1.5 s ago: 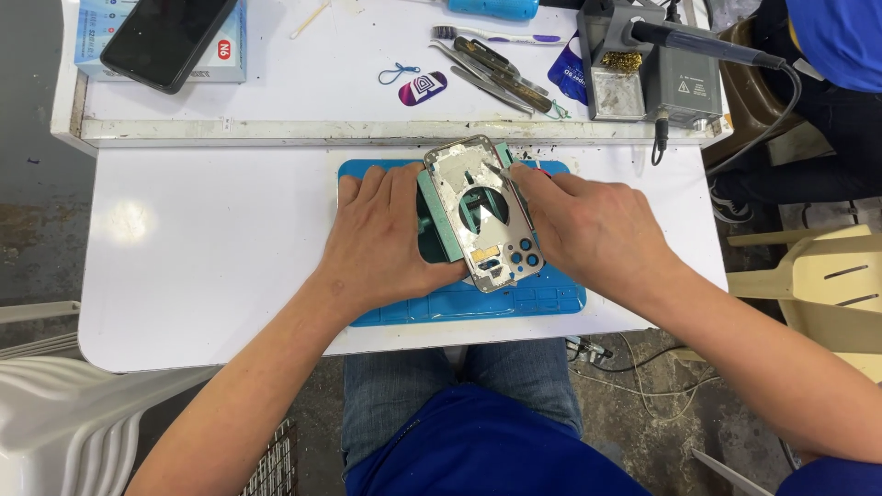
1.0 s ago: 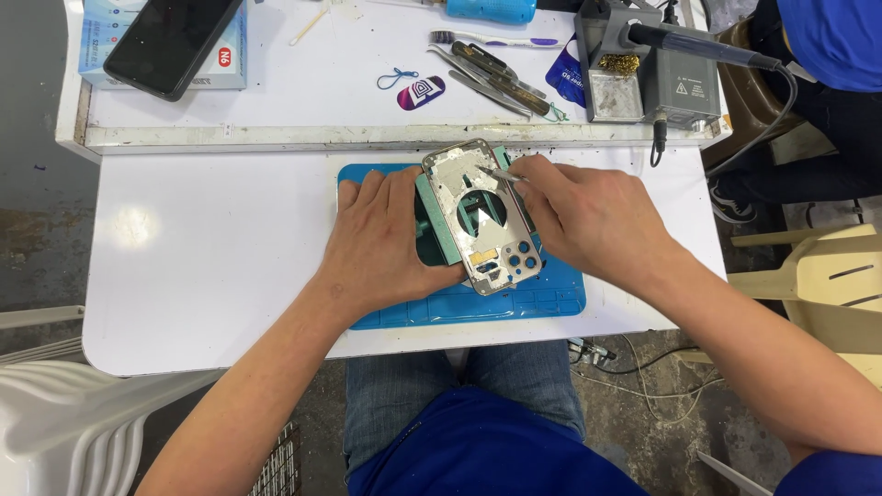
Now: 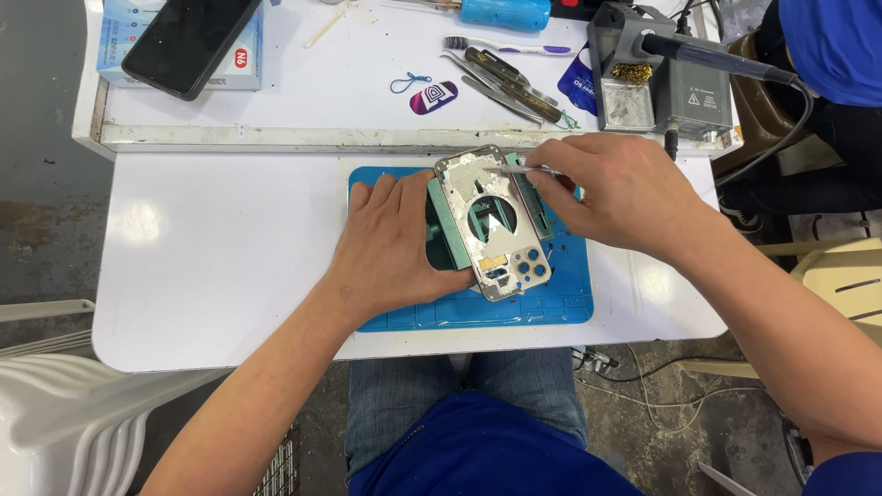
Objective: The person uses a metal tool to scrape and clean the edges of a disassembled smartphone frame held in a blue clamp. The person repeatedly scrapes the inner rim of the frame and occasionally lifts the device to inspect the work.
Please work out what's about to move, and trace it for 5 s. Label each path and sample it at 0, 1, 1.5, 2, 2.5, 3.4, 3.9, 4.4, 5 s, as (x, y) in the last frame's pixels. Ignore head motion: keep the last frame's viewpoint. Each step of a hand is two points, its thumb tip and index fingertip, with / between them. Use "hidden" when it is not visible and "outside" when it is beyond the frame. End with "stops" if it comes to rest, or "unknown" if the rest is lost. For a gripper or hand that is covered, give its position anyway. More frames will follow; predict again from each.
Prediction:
metal scraping knife: (528, 169) (571, 194) (523, 183) (529, 181) (583, 191) (555, 184) (555, 179) (563, 180) (563, 181)
left hand: (482, 280)/(432, 178) (482, 277)/(433, 178) (482, 277)/(434, 178) (484, 280)/(436, 180) (444, 263)/(432, 192) (433, 218)/(411, 239) (447, 237)/(417, 224) (438, 224)/(412, 242) (439, 240)/(417, 226)
right hand: (538, 171)/(537, 172) (567, 197)/(558, 190) (559, 200)/(542, 203) (563, 192)/(546, 194) (558, 191)/(565, 224) (537, 191)/(527, 211) stops

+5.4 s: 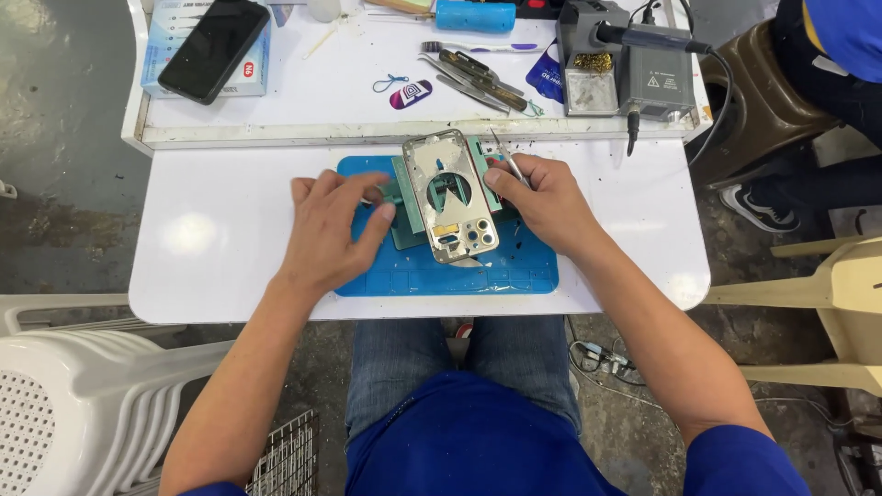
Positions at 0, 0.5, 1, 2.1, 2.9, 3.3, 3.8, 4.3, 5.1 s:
metal scraping knife: (511, 163) (509, 163) (526, 153) (534, 196) (495, 139) (508, 183) (471, 163) (500, 164) (507, 175)
left hand: (393, 211)/(384, 184) (396, 217)/(390, 195) (414, 263)/(382, 150) (409, 144)/(423, 138) (411, 185)/(397, 130) (425, 252)/(396, 158) (432, 252)/(399, 165) (399, 215)/(390, 205) (393, 212)/(385, 199)
right hand: (498, 177)/(490, 187) (498, 177)/(490, 186) (513, 157)/(508, 157) (506, 200)/(503, 179) (476, 162)/(484, 127) (506, 184)/(494, 171) (497, 184)/(482, 177) (515, 182)/(508, 173) (499, 178)/(492, 178)

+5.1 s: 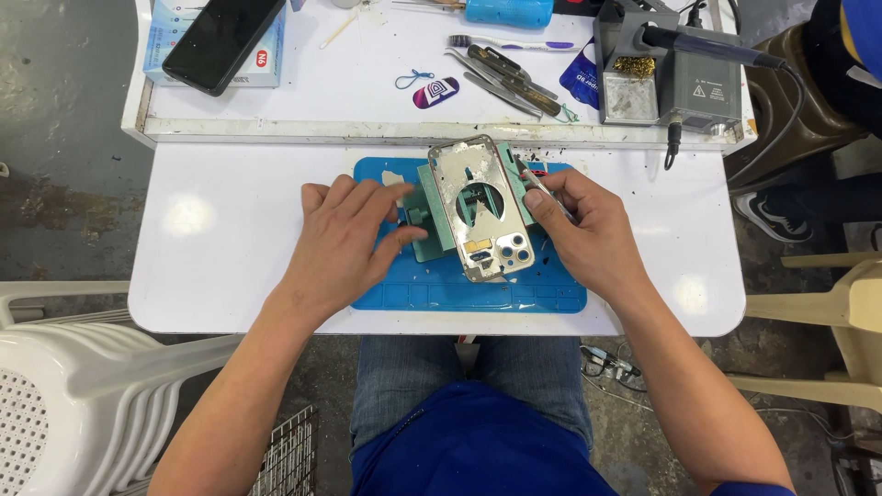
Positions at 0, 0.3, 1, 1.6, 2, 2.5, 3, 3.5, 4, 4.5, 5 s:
metal scraping knife: (543, 189) (543, 189) (549, 202) (500, 186) (497, 181) (493, 180) (491, 181) (496, 179) (493, 181) (504, 174) (496, 175)
left hand: (418, 225)/(408, 209) (417, 226)/(413, 208) (423, 247)/(409, 193) (458, 267)/(425, 166) (467, 266)/(425, 168) stops
right hand: (535, 192)/(525, 191) (537, 194)/(528, 192) (549, 204)/(537, 187) (523, 199)/(504, 186) (524, 198)/(509, 194) (523, 197)/(511, 202) (528, 201)/(515, 198) (531, 191)/(514, 193) (532, 193)/(509, 189) (527, 183)/(514, 185) (529, 182)/(513, 186)

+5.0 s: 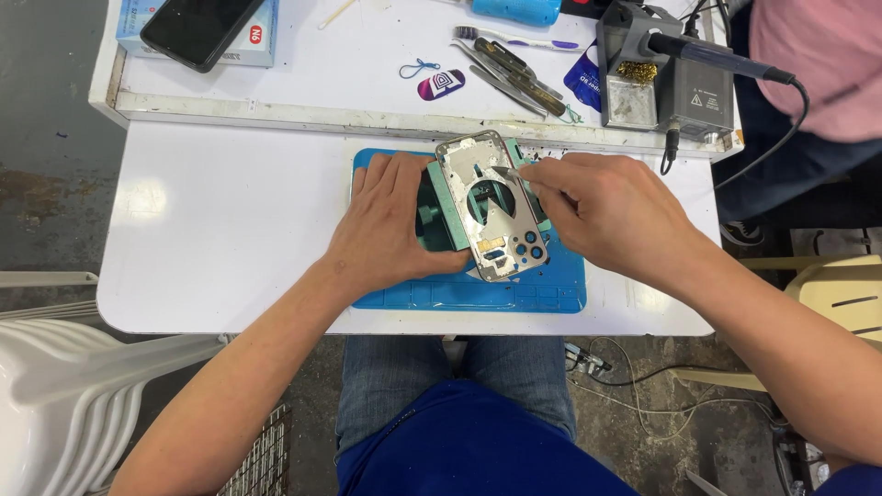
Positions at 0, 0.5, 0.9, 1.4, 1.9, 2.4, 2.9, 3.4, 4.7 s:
metal scraping knife: (514, 172) (507, 172) (514, 175) (505, 174) (554, 175) (510, 169) (518, 170) (513, 173) (511, 166)

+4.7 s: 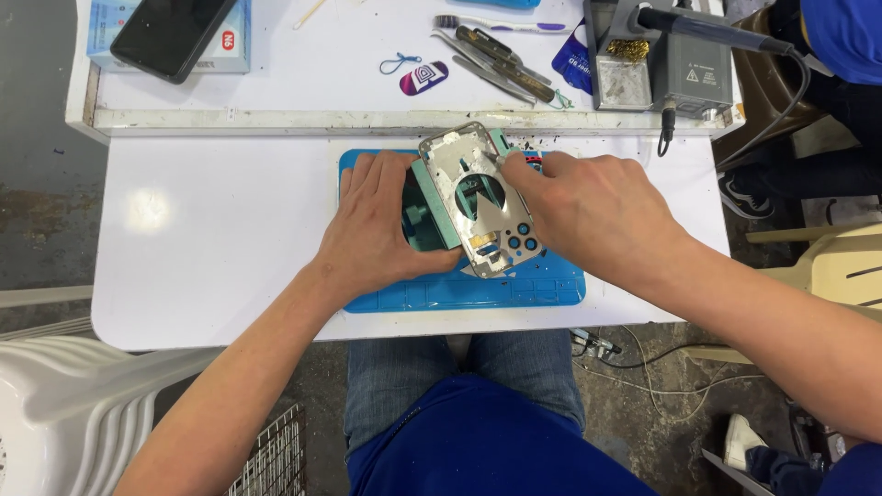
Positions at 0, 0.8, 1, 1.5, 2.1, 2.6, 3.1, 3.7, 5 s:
metal scraping knife: (498, 163) (508, 162) (504, 160) (499, 166) (507, 149) (505, 157) (527, 162) (525, 148) (569, 125)
left hand: (466, 261)/(423, 174) (469, 263)/(419, 175) (468, 261)/(421, 176) (467, 261)/(422, 176) (467, 264)/(418, 177) (468, 262)/(421, 176) (468, 262)/(420, 176) (469, 260)/(421, 170) (456, 244)/(416, 154)
right hand: (540, 190)/(522, 177) (544, 185)/(527, 183) (544, 177)/(522, 174) (542, 179)/(517, 169) (547, 171)/(522, 158) (540, 177)/(520, 173) (542, 182)/(519, 164) (528, 157)/(522, 151) (601, 131)/(583, 142)

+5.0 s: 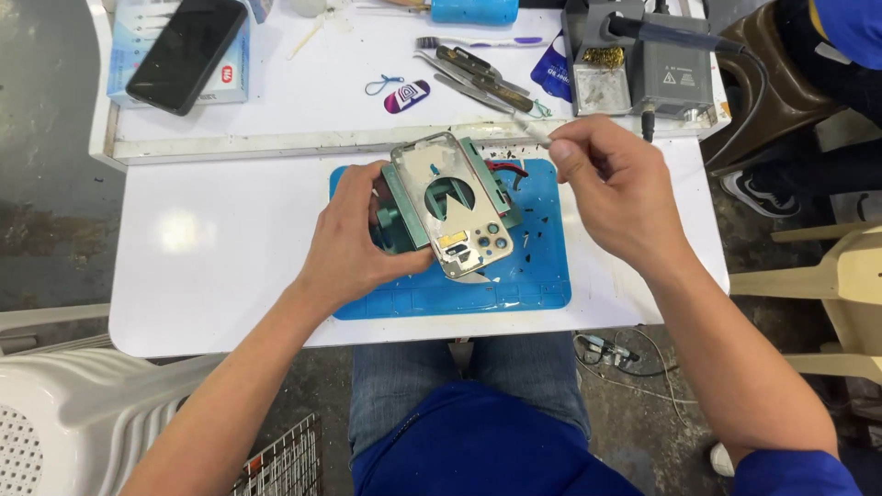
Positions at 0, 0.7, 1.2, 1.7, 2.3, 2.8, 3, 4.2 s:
metal scraping knife: (535, 132) (486, 157) (476, 160) (474, 166) (467, 172) (475, 164) stops
left hand: (435, 249)/(394, 167) (439, 264)/(393, 177) (439, 263)/(393, 182) (440, 264)/(392, 185) stops
right hand: (565, 137)/(551, 148) (491, 153)/(504, 151) (482, 156)/(503, 167) (482, 162)/(505, 175) stops

